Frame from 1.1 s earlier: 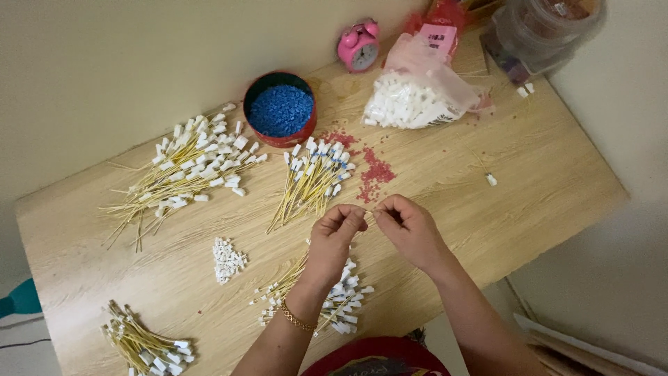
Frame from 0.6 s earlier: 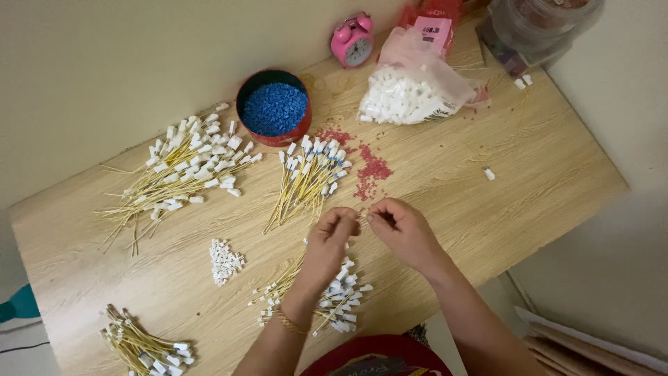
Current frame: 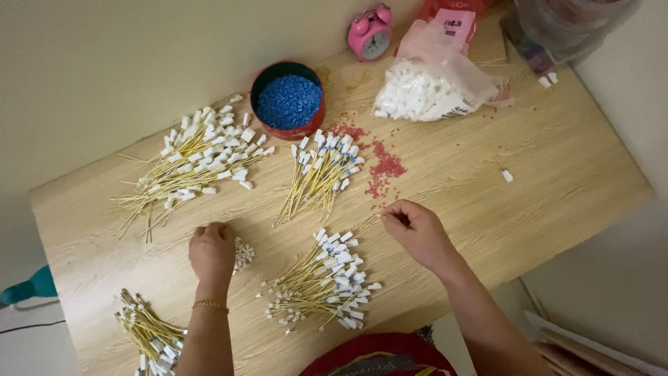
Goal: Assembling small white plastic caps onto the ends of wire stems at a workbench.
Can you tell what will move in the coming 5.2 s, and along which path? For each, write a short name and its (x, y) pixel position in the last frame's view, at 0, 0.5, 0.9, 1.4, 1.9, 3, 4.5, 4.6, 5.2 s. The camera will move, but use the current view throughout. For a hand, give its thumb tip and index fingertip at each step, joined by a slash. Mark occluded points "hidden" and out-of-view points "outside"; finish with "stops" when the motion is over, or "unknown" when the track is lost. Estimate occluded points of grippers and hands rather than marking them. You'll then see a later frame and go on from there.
yellow wire stem: (381, 215) (364, 210) (368, 210) (369, 210) (334, 213) (310, 226) stops
left hand: (227, 228)/(223, 227) (231, 229)/(225, 233) (228, 229)/(226, 230) (229, 230)/(225, 233) (297, 218)/(306, 212) (291, 226)/(301, 221) (297, 228)/(307, 229) (297, 229)/(306, 229) (294, 228)/(302, 222)
right hand: (385, 220)/(385, 219) (370, 216)/(369, 217) (374, 216)/(374, 217) (374, 216)/(374, 217) (339, 217)/(342, 219) (317, 226)/(320, 231) stops

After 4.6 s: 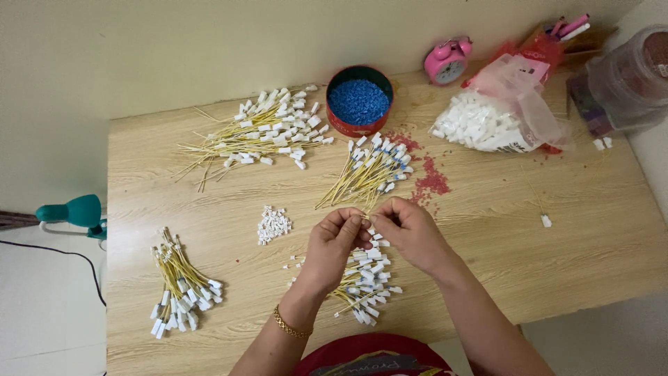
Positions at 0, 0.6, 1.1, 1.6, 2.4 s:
left hand: (357, 217)/(365, 219) (353, 216)/(362, 212) (355, 216)/(363, 216) (345, 214)/(354, 210) (348, 215)/(357, 212)

